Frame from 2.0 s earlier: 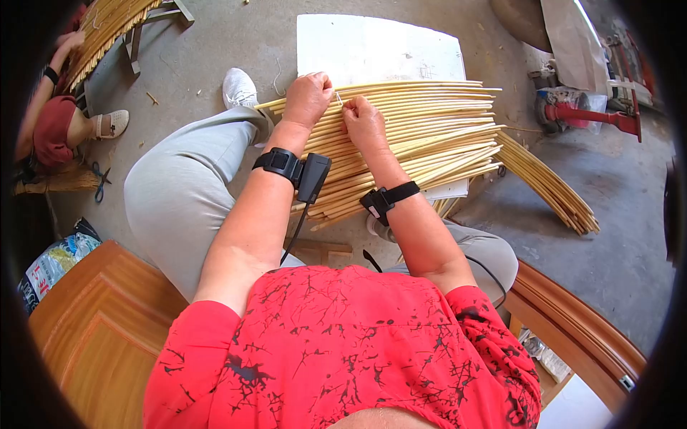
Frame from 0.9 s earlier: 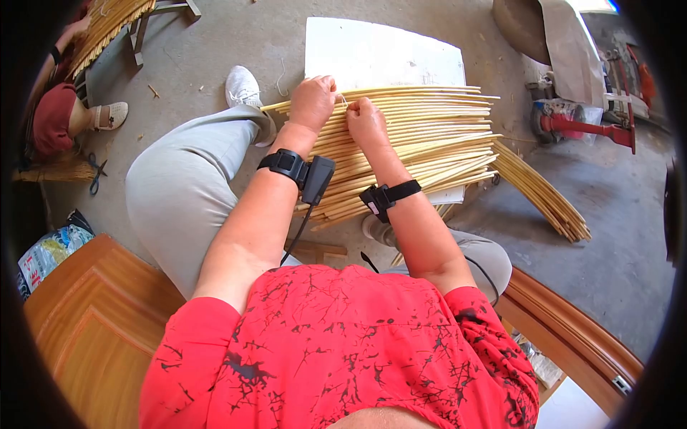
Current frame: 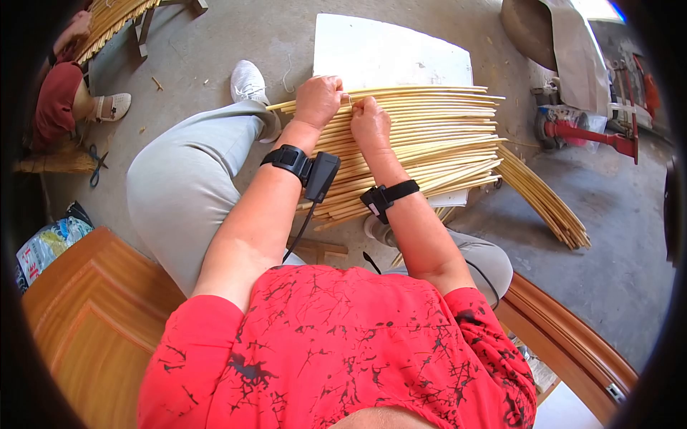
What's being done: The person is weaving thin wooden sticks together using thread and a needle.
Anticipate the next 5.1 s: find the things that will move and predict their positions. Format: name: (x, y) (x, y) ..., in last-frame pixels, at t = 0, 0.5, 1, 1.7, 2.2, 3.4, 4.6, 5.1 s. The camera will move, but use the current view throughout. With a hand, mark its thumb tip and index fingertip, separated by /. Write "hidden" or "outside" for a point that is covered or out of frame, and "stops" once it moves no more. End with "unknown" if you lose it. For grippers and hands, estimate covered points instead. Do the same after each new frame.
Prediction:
mat of thin wooden sticks: (395, 149) (395, 150) (392, 151) (384, 150) (384, 152) (387, 146) (401, 102) (379, 95)
needle with white thread: (350, 101) (347, 99) (352, 97) (341, 90) (338, 89) hidden hidden hidden
left hand: (346, 89)/(339, 90) (345, 91)/(338, 92) (342, 93)/(339, 91) (344, 94)/(336, 88) (345, 94)/(341, 88) (342, 94)/(344, 89) (337, 98)/(326, 89) (338, 131)/(332, 135)
right hand: (355, 104)/(358, 105) (351, 95)/(357, 98) (368, 92)/(371, 87) (346, 90)/(349, 87) (346, 80)/(348, 81) (497, 147)/(492, 152) (417, 114)/(420, 118) (421, 132)/(425, 132)

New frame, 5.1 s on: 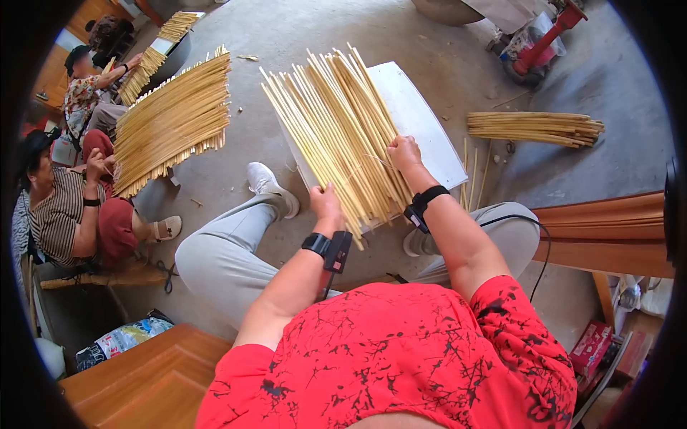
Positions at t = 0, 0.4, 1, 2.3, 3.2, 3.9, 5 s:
mat of thin wooden sticks: (341, 137) (344, 139) (358, 134) (371, 158) (366, 149) (355, 140) (354, 140)
left hand: (328, 179)/(327, 185) (381, 193)/(385, 206) (368, 178)/(361, 149) (363, 106)/(367, 104) (369, 114)/(351, 96) (356, 102)/(332, 90) outside
right hand: (389, 144)/(393, 143) (398, 129)/(398, 129) (391, 207)/(390, 204) (393, 221)/(395, 220) (392, 225)/(393, 223) (393, 231)/(393, 232) (454, 127)/(453, 130)

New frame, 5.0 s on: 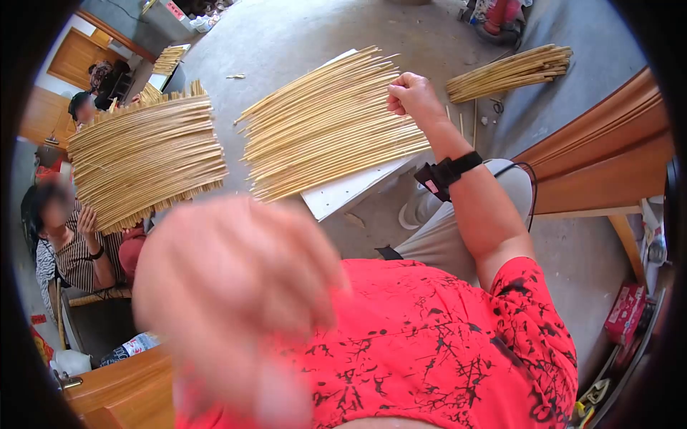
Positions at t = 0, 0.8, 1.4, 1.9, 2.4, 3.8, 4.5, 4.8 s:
needle with white thread: hidden (418, 103) (409, 118) (425, 102) (422, 98) (400, 122) (395, 115) (387, 113)
left hand: (213, 423)/(295, 406) (150, 365)/(146, 359) (138, 287)/(130, 271) (277, 291)/(307, 311) (361, 180)/(361, 145) (151, 131)/(163, 133) (366, 176)/(363, 143) (368, 201)/(362, 161)
right hand: (388, 84)/(390, 87) (402, 67)/(401, 69) (401, 99)/(400, 100) (422, 85)/(420, 86) (421, 84)/(418, 85) (395, 109)/(394, 109) (394, 110)/(393, 112) (387, 107)/(385, 108)

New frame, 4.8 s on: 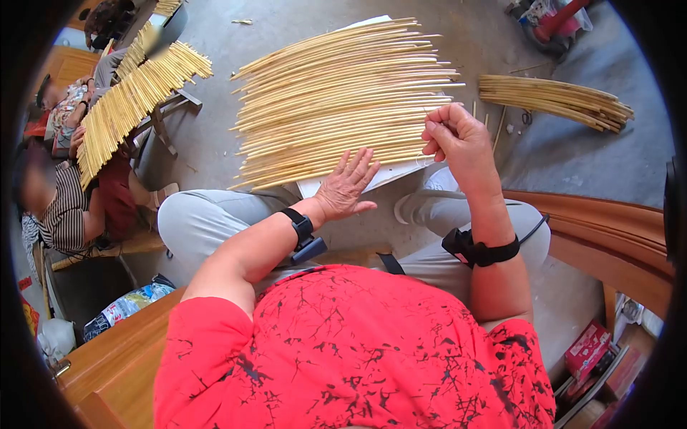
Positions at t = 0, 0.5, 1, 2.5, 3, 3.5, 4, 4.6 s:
mat of thin wooden sticks: (341, 105) (341, 105) (341, 105) (346, 104) (347, 92) (350, 113) stops
needle with white thread: (429, 127) hidden hidden (473, 119) (403, 123) hidden hidden (494, 120)
left hand: (374, 205)/(377, 159) (343, 160)/(335, 161) (360, 185)/(344, 186) (345, 173)/(344, 153) (339, 134)/(341, 112) (348, 151)/(352, 142) (346, 142)/(349, 131) (353, 168)/(357, 149)
right hand: (431, 119)/(429, 119) (469, 107)/(466, 107) (488, 109)/(486, 106) (479, 107)/(477, 103) (403, 114)/(402, 114) (366, 84)/(366, 88) (383, 83)/(382, 92) (513, 81)/(512, 81)

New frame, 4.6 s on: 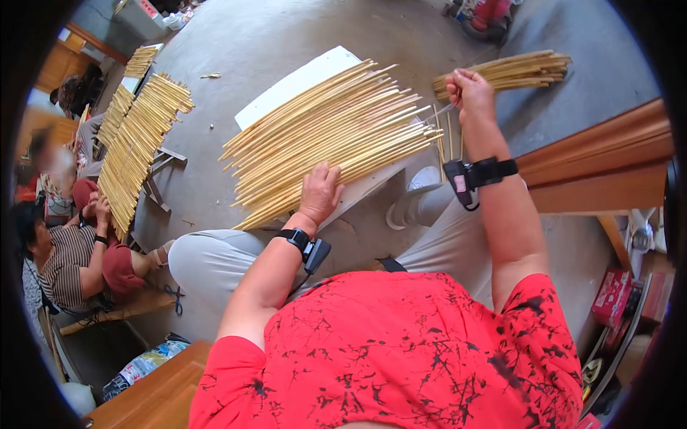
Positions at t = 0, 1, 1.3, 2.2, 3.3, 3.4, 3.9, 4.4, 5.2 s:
mat of thin wooden sticks: (327, 139) (330, 134) (332, 133) (317, 136) (331, 139) (334, 138) (331, 143) (323, 134) (298, 122)
needle with white thread: (447, 107) (449, 80) (449, 79) (441, 90) (442, 99) (442, 100) (449, 112) (420, 153) hidden
left hand: (340, 182)/(339, 164) (347, 183)/(349, 162) (352, 187)/(357, 166) (349, 180)/(351, 172) (352, 185)/(350, 176) (351, 181)/(348, 170) (365, 173)/(365, 170) (362, 169)/(360, 153) (340, 134)/(320, 111)
right hand: (453, 70)/(452, 70) (456, 60)/(452, 58) (454, 60)/(450, 57) (446, 65)/(443, 62) (442, 65)/(439, 66) (442, 69)/(439, 69) (458, 72)/(457, 72) (428, 156)/(425, 158) (404, 135)/(402, 136)

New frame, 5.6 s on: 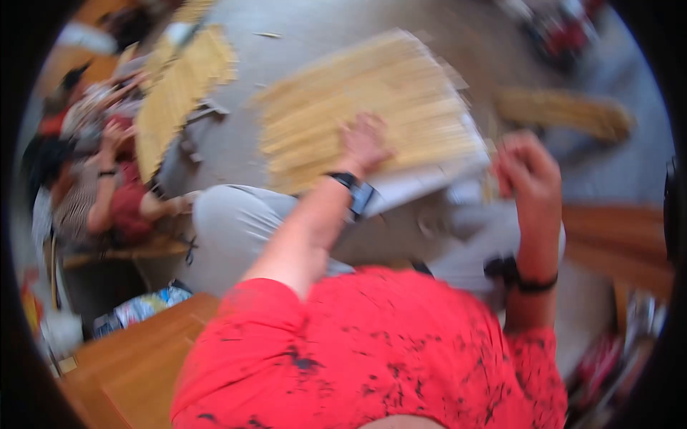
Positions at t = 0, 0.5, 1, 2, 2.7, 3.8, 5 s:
mat of thin wooden sticks: (360, 113) (358, 119) (349, 114) (367, 114) (356, 115) (351, 106) (344, 106)
needle with white thread: hidden (498, 156) (426, 196) (445, 207) (424, 152) (417, 151) (408, 151)
left hand: (392, 148)/(381, 115) (396, 159)/(400, 135) (402, 172)/(412, 151) (435, 153)/(433, 158) (418, 163)/(416, 163) (411, 151)/(409, 147) (405, 150)/(403, 135)
right hand: (503, 154)/(504, 154) (503, 136)/(500, 135) (437, 204)/(432, 204) (459, 235)/(458, 236) (434, 139)/(432, 141) (424, 149)/(423, 147) (420, 156)/(413, 154)

